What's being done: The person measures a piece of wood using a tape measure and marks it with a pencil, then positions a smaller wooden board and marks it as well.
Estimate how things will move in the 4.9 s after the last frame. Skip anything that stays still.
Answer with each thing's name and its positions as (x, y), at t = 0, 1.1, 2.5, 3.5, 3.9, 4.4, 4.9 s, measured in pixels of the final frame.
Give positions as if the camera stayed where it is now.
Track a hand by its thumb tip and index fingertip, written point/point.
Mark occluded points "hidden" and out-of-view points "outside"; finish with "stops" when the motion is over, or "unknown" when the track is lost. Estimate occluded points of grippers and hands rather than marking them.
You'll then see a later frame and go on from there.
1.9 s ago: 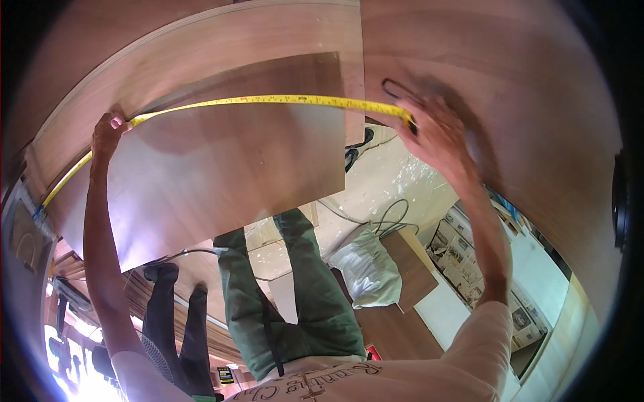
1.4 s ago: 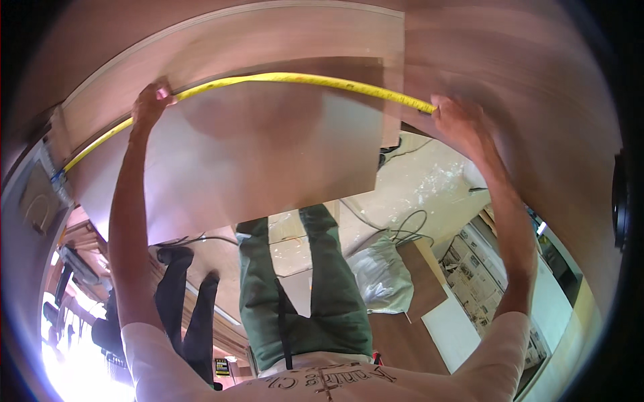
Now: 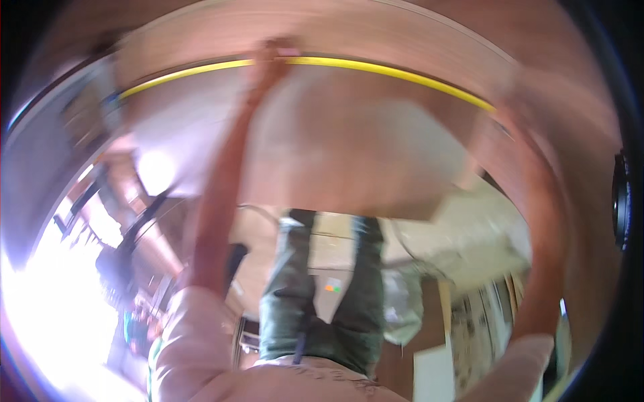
yellow tape measure: (500, 115) (503, 114) (487, 119) (487, 122) (487, 118) (487, 120) (489, 124)
left hand: (285, 58)/(284, 51) (429, 81)/(425, 69) (427, 83)/(423, 78) stops
right hand: (491, 106)/(492, 103) (493, 112)/(493, 110) (485, 109)/(489, 102) (480, 126)/(489, 109) (480, 123)/(490, 105) (484, 119)/(489, 103) (491, 98)/(488, 94)

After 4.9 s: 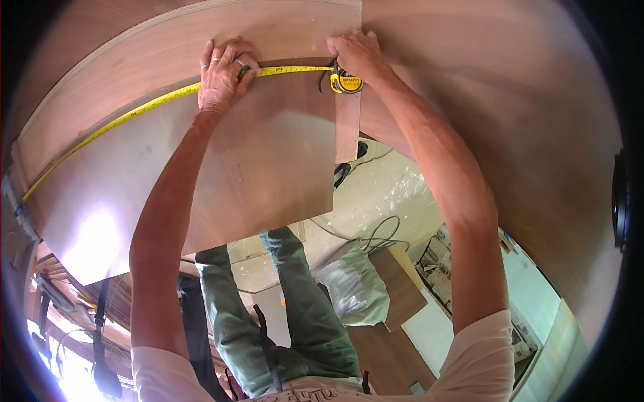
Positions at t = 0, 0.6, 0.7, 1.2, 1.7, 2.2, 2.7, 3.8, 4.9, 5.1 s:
yellow tape measure: (346, 80) (340, 73) (342, 73) (350, 72) (366, 79) (370, 77) (362, 77) (349, 80) (325, 77) (334, 68)
large brown wood panel: (193, 164) (193, 164) (193, 164) (193, 164) (193, 164) (193, 164) (193, 164) (174, 179) (184, 171) (185, 166)
left hand: (255, 70)/(253, 66) (254, 71)/(256, 62) (254, 71)/(255, 60) (56, 150)/(47, 149) (43, 223)/(34, 228) unknown
right hand: (344, 53)/(340, 50) (326, 74)/(331, 50) (332, 78)/(333, 55) (341, 78)/(340, 60) (353, 79)/(354, 63) (356, 78)/(359, 63) (351, 78)/(351, 62) (335, 82)/(332, 64) (313, 82)/(313, 61) (325, 78)/(328, 59)

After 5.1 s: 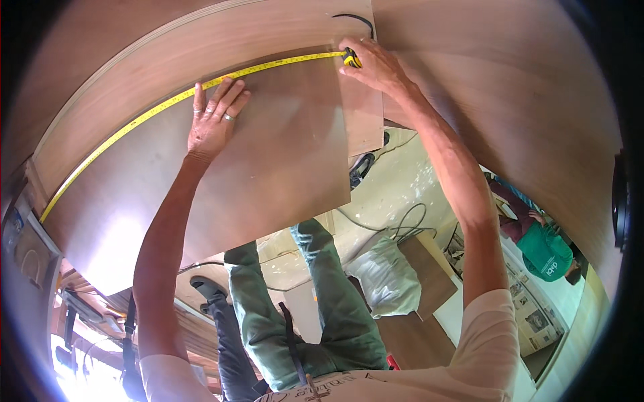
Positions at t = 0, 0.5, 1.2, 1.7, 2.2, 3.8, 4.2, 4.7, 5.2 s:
yellow tape measure: (352, 59) (352, 57) (351, 60) (353, 59) (366, 52) stops
right hand: (346, 69)/(346, 50) (344, 64)/(346, 46) (344, 66)/(344, 41) (347, 66)/(346, 39) (579, 304)/(610, 254) (347, 59)/(352, 58) stops

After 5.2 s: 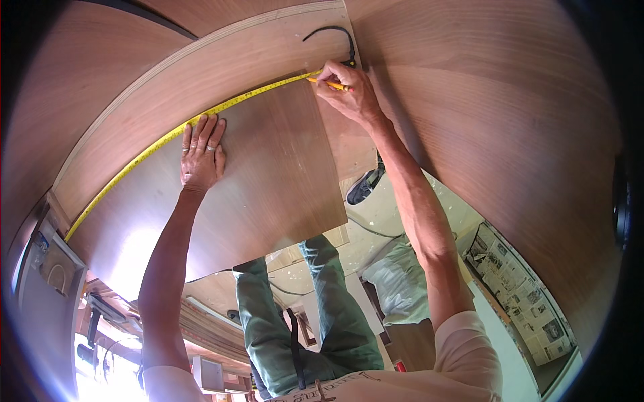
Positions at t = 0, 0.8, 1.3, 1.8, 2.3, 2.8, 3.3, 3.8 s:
yellow tape measure: (347, 66) (347, 66) (334, 77) (295, 126) (255, 217) (278, 262) (343, 242) (321, 254)
yellow pencil: (329, 83) (354, 73) (335, 73) (296, 122) (261, 220) (290, 260) (351, 239) (329, 249)
right hand: (319, 82)/(327, 79) (336, 68)/(335, 66) (330, 83)/(325, 59) (292, 137)/(292, 110) (256, 228)/(256, 202) (277, 272)/(282, 251) (336, 251)/(345, 227) (314, 266)/(321, 238)

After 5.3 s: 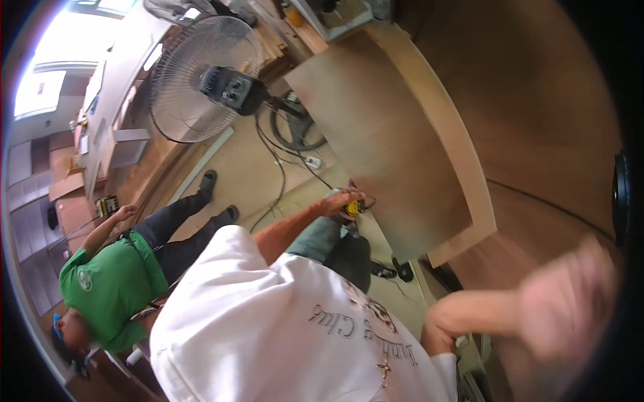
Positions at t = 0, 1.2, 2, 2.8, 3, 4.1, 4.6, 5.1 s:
yellow tape measure: (354, 206) (275, 169) (266, 211) (267, 204) (267, 202) (359, 275) (425, 243) (454, 231)
narrow wooden board: hidden hidden (209, 74) (192, 84) (169, 102) (260, 191) (285, 195) (279, 216)
left hand: (362, 195)/(362, 196) (225, 148)/(232, 143) (219, 107)/(223, 107) (185, 108)/(185, 112) (164, 121)/(169, 122) (231, 188)/(230, 194) (257, 198)/(252, 205) (248, 253)/(244, 249)

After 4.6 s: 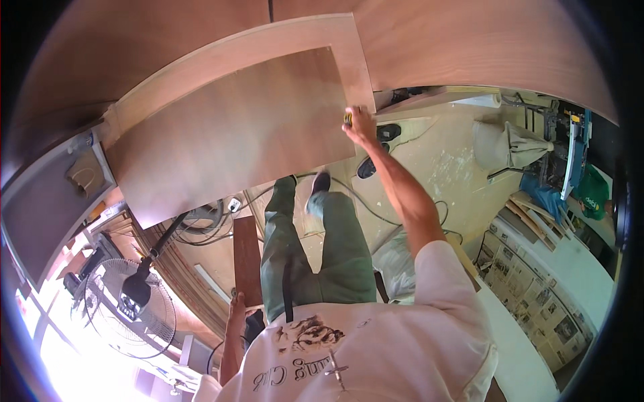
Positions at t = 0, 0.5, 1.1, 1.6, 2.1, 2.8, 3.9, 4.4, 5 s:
yellow tape measure: (348, 120) (347, 73) (356, 70) stops
large brown wood panel: (233, 131) (233, 131) (233, 131) (233, 131) (235, 132) (229, 119) (250, 113) stops
narrow wooden board: (247, 261) (259, 281) (299, 132) (314, 97) (314, 101) (307, 82) (307, 94) stops
left hand: (240, 292)/(248, 295) (277, 330)/(277, 326) (311, 207)/(309, 203) (257, 186)/(259, 193) (254, 187)/(265, 181) (248, 180)/(241, 183) (292, 56)/(290, 31) (287, 56)/(285, 33) (285, 54)/(284, 32)
right hand: (345, 126)/(349, 110) (347, 79)/(342, 64) (311, 117)/(304, 120) (326, 95)/(323, 96) (345, 127)/(356, 127) (313, 126)/(335, 110) (327, 158)/(331, 159) stops

